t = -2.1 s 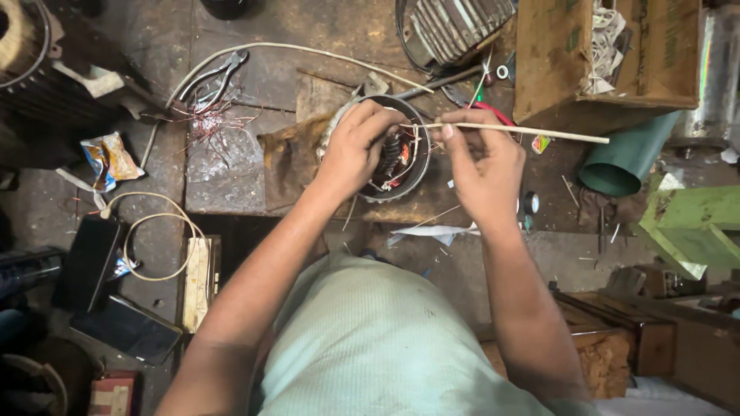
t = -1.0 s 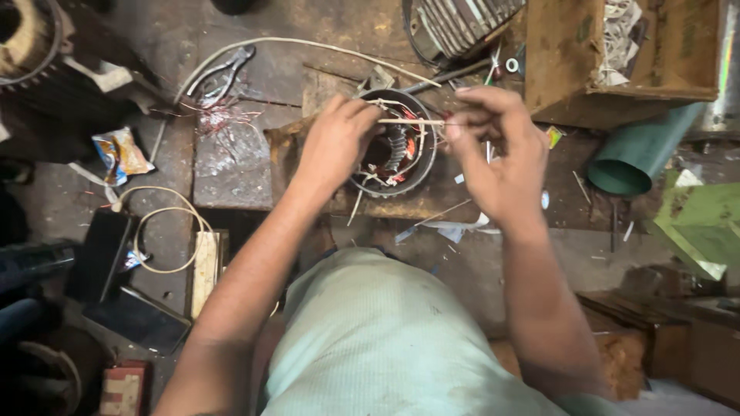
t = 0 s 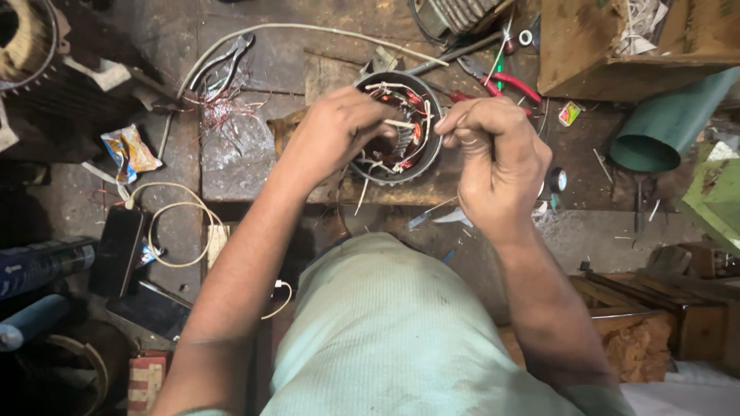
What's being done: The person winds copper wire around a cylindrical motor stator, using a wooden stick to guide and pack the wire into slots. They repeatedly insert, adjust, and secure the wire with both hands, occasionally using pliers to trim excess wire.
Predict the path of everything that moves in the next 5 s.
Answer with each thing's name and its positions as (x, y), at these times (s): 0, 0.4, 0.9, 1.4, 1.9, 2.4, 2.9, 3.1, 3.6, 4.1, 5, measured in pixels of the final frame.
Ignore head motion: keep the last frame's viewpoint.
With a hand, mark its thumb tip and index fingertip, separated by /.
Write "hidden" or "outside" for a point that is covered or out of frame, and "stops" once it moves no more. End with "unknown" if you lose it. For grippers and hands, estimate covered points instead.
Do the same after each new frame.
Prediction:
long cream insulation sleeve: (397, 124) (388, 148) (398, 134) (386, 137) (392, 122) (382, 113) (379, 110) (378, 109) (366, 121) (363, 129) (351, 199)
left hand: (387, 132)/(394, 112) (373, 150)/(372, 131) (371, 162)/(358, 148) (376, 214)/(366, 213) (364, 194)/(352, 192) (360, 190)/(351, 180) (356, 200)/(365, 177) (358, 202)/(369, 182) (370, 203)/(363, 191) (355, 218)/(350, 215) (326, 245)/(321, 244)
right hand: (458, 119)/(466, 123) (483, 166)/(488, 161) (409, 206)/(397, 192) (401, 204)/(398, 188) (423, 182)/(407, 166) (400, 181)/(389, 162) (390, 181)/(379, 168) (389, 181)/(378, 168) (396, 153)/(375, 135) (379, 163)/(374, 150) (370, 165)/(364, 150)

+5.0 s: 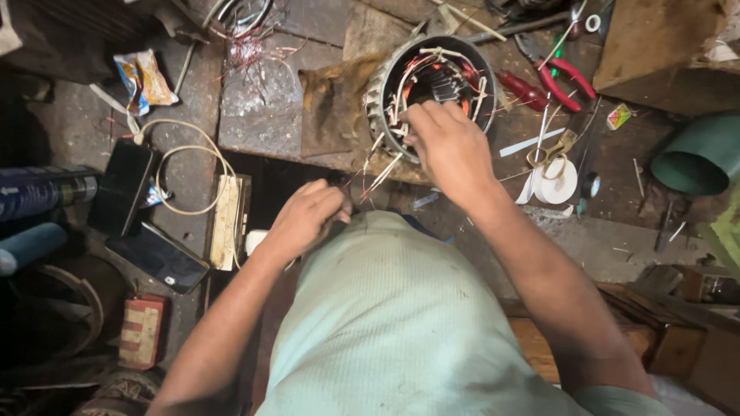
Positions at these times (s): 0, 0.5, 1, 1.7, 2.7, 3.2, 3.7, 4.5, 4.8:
left hand: (344, 216)/(341, 214) (353, 207)/(342, 184) (431, 131)/(426, 119) (478, 106)/(468, 100) (428, 139)/(416, 108) (419, 193)/(422, 187) (432, 155)/(435, 138) (425, 170)/(414, 170) (413, 175)/(394, 161)
right hand: (409, 138)/(406, 120) (502, 173)/(507, 158) (488, 161)/(497, 142) (519, 106)/(521, 96) (503, 159)/(494, 134) (496, 122)/(475, 109) (467, 172)/(463, 160) (495, 185)/(494, 175) (576, 162)/(580, 154)

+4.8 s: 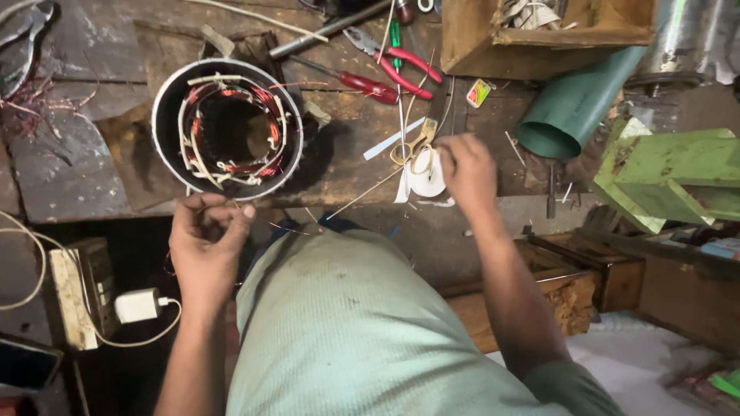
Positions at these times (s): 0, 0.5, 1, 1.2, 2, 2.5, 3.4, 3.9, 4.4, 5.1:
brass-handled scissors: (425, 133) (425, 133) (425, 133) (425, 133) (425, 133) (436, 125) (421, 185) (389, 166) (356, 132) (356, 132)
thin cream sleeve piece: hidden hidden hidden hidden hidden hidden hidden hidden (391, 206) (355, 168)
thin cream sleeving length: (368, 192) (347, 201) (292, 171) (248, 177) (349, 153) (388, 110) (395, 80) (412, 93) (427, 104) (427, 104)
left hand: (248, 209)/(225, 197) (247, 204)/(243, 202) (256, 207)/(249, 190) (263, 209)/(257, 192) (318, 189)/(320, 186) (348, 144)/(350, 140) (379, 104)/(382, 108) (351, 141)/(350, 138) (354, 236)/(361, 215) (268, 197)/(263, 187)
right hand: (438, 149)/(439, 141) (371, 197)/(362, 186) (338, 175)/(332, 169) (291, 185)/(279, 176) (423, 162)/(427, 158) (407, 141)/(418, 141) (415, 226)/(417, 226) (393, 194)/(401, 202) (391, 193)/(379, 201) (329, 179)/(326, 168)

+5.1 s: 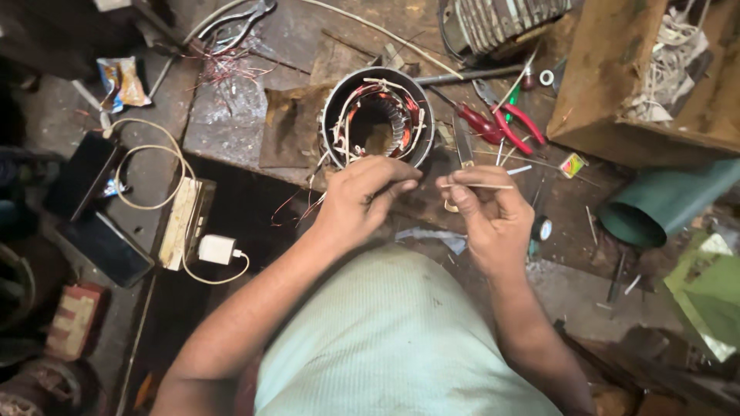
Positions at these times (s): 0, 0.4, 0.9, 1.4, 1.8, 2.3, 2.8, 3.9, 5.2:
brass-handled scissors: (465, 156) (465, 156) (465, 156) (465, 156) (465, 156) (465, 156) (465, 156) (465, 156) (479, 178)
thin cream sleeve piece: (483, 186) (465, 187) (455, 200) (439, 205) (415, 166) (397, 161) hidden hidden hidden
thin cream sleeving length: (541, 164) (541, 164) (541, 164) (541, 164) (541, 164) (541, 164) (541, 164) hidden (486, 162)
left hand: (409, 186)/(410, 177) (412, 193)/(411, 185) (410, 196)/(409, 189) (412, 195)/(414, 168) (387, 173)/(404, 143) (377, 193)/(391, 172) (370, 186)/(362, 182) (413, 185)/(417, 170) (481, 163)/(477, 164)
right hand: (457, 189)/(458, 179) (442, 190)/(454, 179) (434, 199)/(447, 189) (423, 196)/(430, 190) (400, 169)/(407, 169) (399, 194)/(409, 181) (395, 246)/(389, 231) (502, 201)/(505, 192) (459, 196)/(462, 196)

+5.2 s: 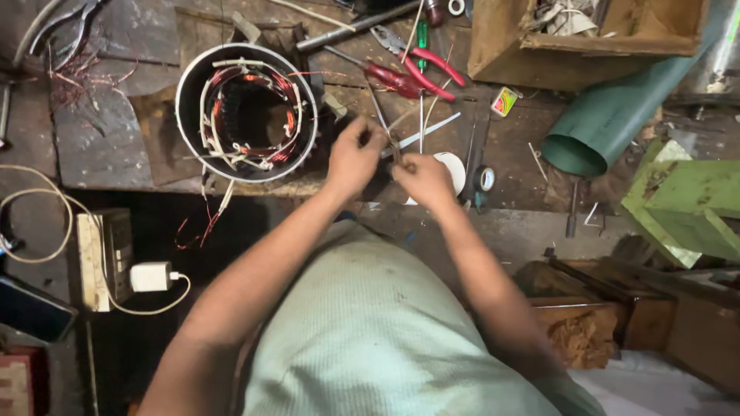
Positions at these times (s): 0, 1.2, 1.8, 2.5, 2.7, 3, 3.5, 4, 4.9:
brass-handled scissors: (391, 141) (347, 139) stops
thin cream sleeve piece: hidden (366, 173) (301, 154) (396, 190) (388, 186) (385, 190) (392, 188) (386, 186) (306, 162)
left hand: (388, 123)/(387, 124) (322, 189)/(322, 171) (293, 148)/(292, 134) (337, 202)/(336, 190) (334, 205)/(334, 189) (335, 207)/(338, 188) (337, 204)/(339, 186) (341, 202)/(340, 185) (292, 170)/(299, 145)
right hand: (380, 163)/(387, 161) (374, 168)/(364, 162) (315, 155)/(316, 151) (374, 188)/(384, 178) (369, 188)/(381, 178) (367, 191)/(380, 182) (372, 189)/(386, 180) (369, 187)/(380, 179) (310, 183)/(311, 176)

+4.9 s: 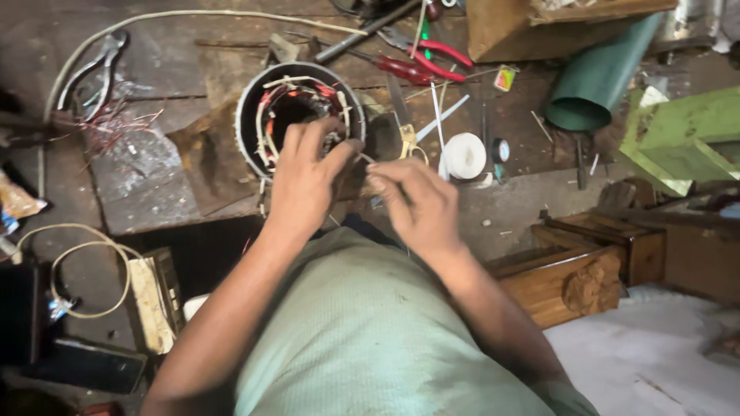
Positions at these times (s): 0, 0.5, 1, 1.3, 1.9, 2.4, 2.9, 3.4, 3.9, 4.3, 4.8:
brass-handled scissors: (407, 133) (412, 134) (425, 154) (458, 172) (423, 180) (383, 151) (383, 151) (383, 151) (383, 151) (383, 151) hidden
short thick cream sleeve piece: hidden hidden hidden hidden (385, 153) (394, 173) (408, 203) (371, 155) (366, 166) (342, 177) (316, 162)
thick cream sleeving length: (419, 28) (419, 28) (431, 4) (462, 34) (441, 80) (431, 61) stops
left hand: (350, 169)/(356, 144) (368, 189)/(370, 162) (455, 46)/(446, 9) (430, 88)/(437, 55) (385, 158)/(381, 152) (409, 201)/(407, 201) (281, 171)/(284, 162) (334, 184)/(329, 172) (330, 189)/(328, 176) (316, 192)/(304, 167) (298, 174)/(291, 165)
right hand: (376, 177)/(377, 170) (395, 163)/(408, 144) (412, 170)/(415, 176) (447, 206)/(449, 207) (430, 204)/(432, 213) (417, 194)/(407, 187) (405, 200)/(393, 201) (367, 161)/(369, 145) (363, 171)/(367, 156) (341, 180)/(341, 170) (318, 162)/(327, 157)

